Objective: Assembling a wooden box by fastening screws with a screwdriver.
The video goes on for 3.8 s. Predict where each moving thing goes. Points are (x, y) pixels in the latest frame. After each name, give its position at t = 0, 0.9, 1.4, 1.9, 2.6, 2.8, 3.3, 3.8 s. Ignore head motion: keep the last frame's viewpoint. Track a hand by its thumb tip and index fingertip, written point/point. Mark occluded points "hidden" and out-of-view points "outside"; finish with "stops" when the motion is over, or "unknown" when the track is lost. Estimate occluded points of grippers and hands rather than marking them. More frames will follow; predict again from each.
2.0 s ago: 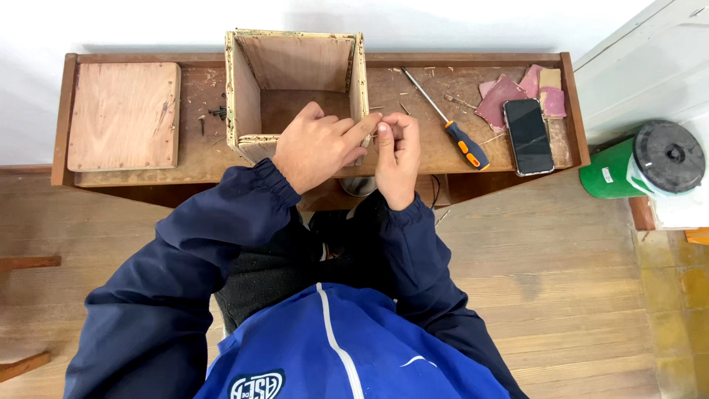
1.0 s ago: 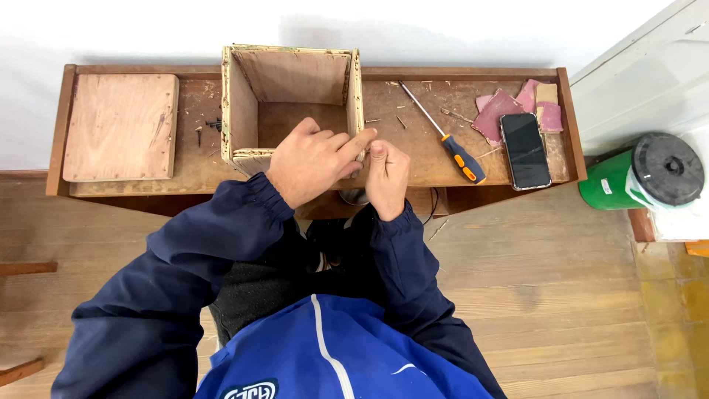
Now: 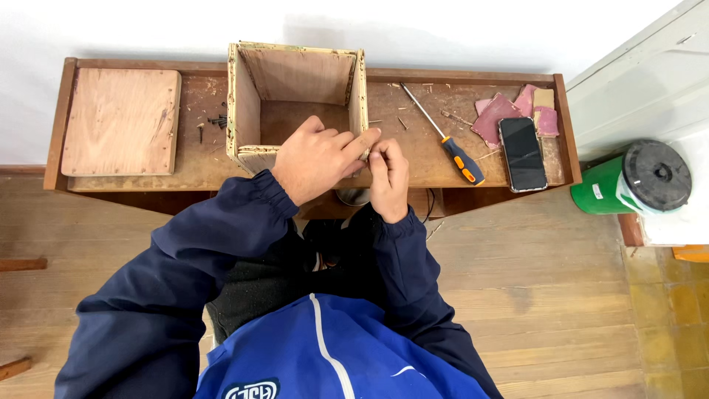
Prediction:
small brass screw: (374, 121) (374, 121) (374, 121) (374, 121) (374, 121) (374, 121) (376, 139) (377, 159)
right hand: (382, 146)/(373, 166) (381, 147)/(371, 166) (379, 145)/(371, 161) (376, 148)/(369, 155) (398, 131)/(402, 133) (379, 130)/(383, 115) (388, 144)/(383, 134) (380, 157)/(386, 149)

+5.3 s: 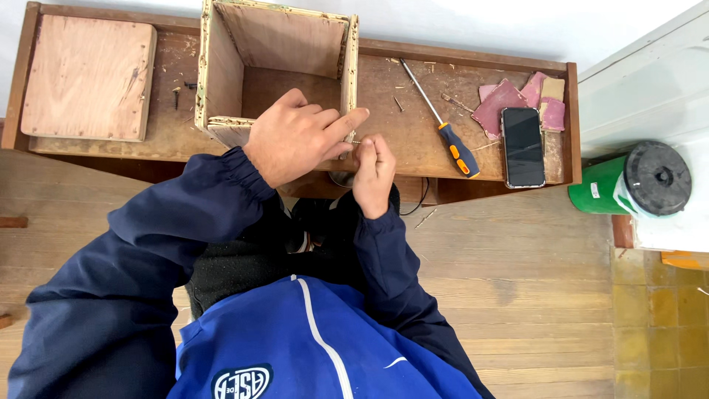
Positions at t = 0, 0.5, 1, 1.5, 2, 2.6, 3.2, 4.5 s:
gray and orange screwdriver: (441, 124) (441, 124) (441, 124) (441, 124) (441, 138) (446, 163) (453, 160) (450, 150)
right hand: (369, 136)/(357, 159) (366, 131)/(355, 160) (365, 134)/(355, 154) (371, 134)/(362, 149) (451, 158)/(468, 146) (458, 175)/(465, 157) (472, 174)/(480, 157) (531, 136)/(498, 147)

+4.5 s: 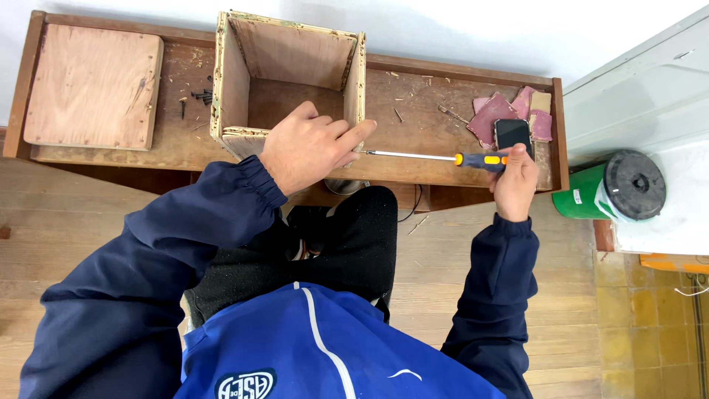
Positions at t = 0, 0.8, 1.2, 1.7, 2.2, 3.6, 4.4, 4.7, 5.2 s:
right hand: (525, 145)/(494, 156) (514, 162)/(490, 170) (515, 163)/(490, 168) (512, 159)/(495, 157) (511, 162)/(497, 157) (507, 162)/(503, 154) (505, 165)/(507, 154) (509, 166)/(501, 157) (504, 162)/(507, 152)

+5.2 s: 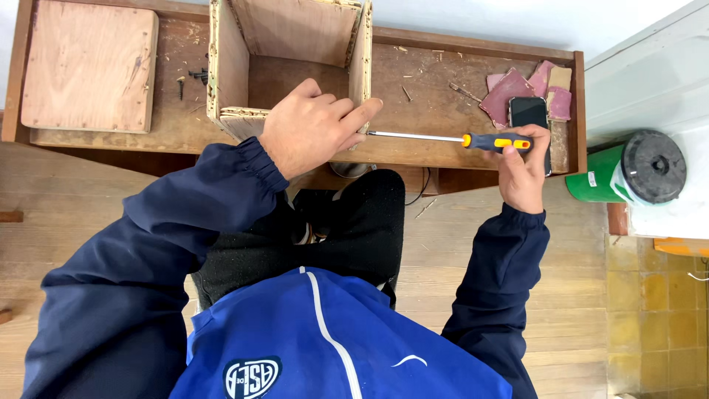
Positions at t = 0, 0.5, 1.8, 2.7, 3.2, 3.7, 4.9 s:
right hand: (518, 142)/(521, 132) (503, 147)/(521, 133) (512, 132)/(505, 136) (489, 144)/(505, 126) (492, 142)/(513, 119) (492, 134)/(499, 138) (481, 152)/(502, 137)

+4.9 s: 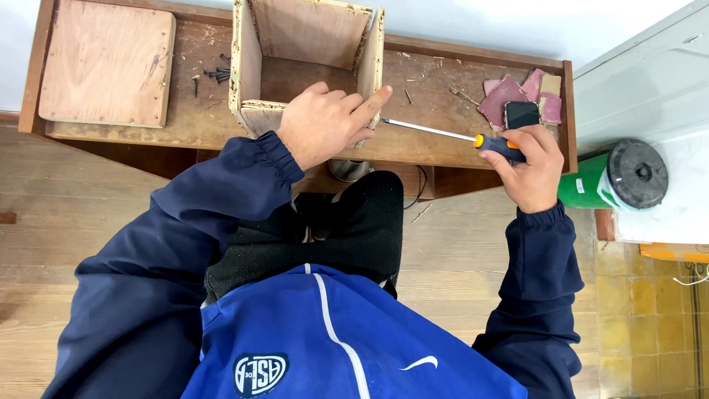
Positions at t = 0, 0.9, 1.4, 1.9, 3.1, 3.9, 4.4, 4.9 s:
open plywood box: (307, 62) (307, 62) (309, 63) (307, 63) (304, 68) (295, 83) (312, 105) (296, 71)
gray and orange screwdriver: (468, 137) (477, 142) (468, 144) (462, 144) (448, 111) stops
small brass screw: (408, 96) (408, 96) (408, 96) (408, 96) (408, 96) (395, 131) (400, 159) (388, 131)
left hand: (373, 133)/(387, 90) (372, 131)/(388, 89) (373, 130)/(389, 88) (372, 131)/(386, 88) (356, 134)/(335, 115) (364, 128)/(324, 103) (381, 72)/(341, 70) (370, 66)/(347, 83)
right hand: (482, 148)/(502, 134) (502, 137)/(522, 142) (482, 151)/(495, 139) (481, 142)/(480, 168) (400, 108)/(410, 103) (399, 137)/(396, 137) (403, 165)/(400, 162) (391, 141)/(391, 136)

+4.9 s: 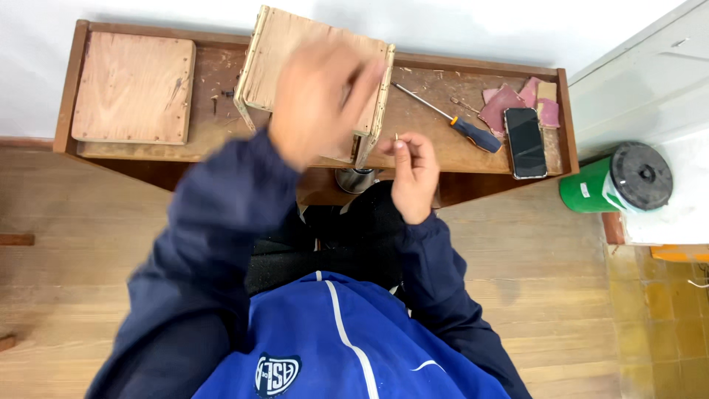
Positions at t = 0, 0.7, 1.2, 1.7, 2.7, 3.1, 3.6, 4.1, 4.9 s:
small brass screw: (397, 137) (384, 134) (383, 134) (381, 134) hidden hidden hidden hidden (388, 139)
left hand: (381, 76)/(360, 92) (370, 112)/(360, 103) (366, 117)/(359, 104) (364, 128)/(361, 118) (365, 125)/(364, 114) (366, 133)/(366, 126) (366, 132)/(363, 120) stops
right hand: (400, 146)/(400, 142) (395, 132)/(389, 130) (388, 129)/(387, 133) (395, 129)/(379, 148) (399, 122)/(382, 158) (388, 129)/(375, 147) (387, 122)/(383, 153) (389, 126)/(379, 153) (429, 116)/(447, 105)

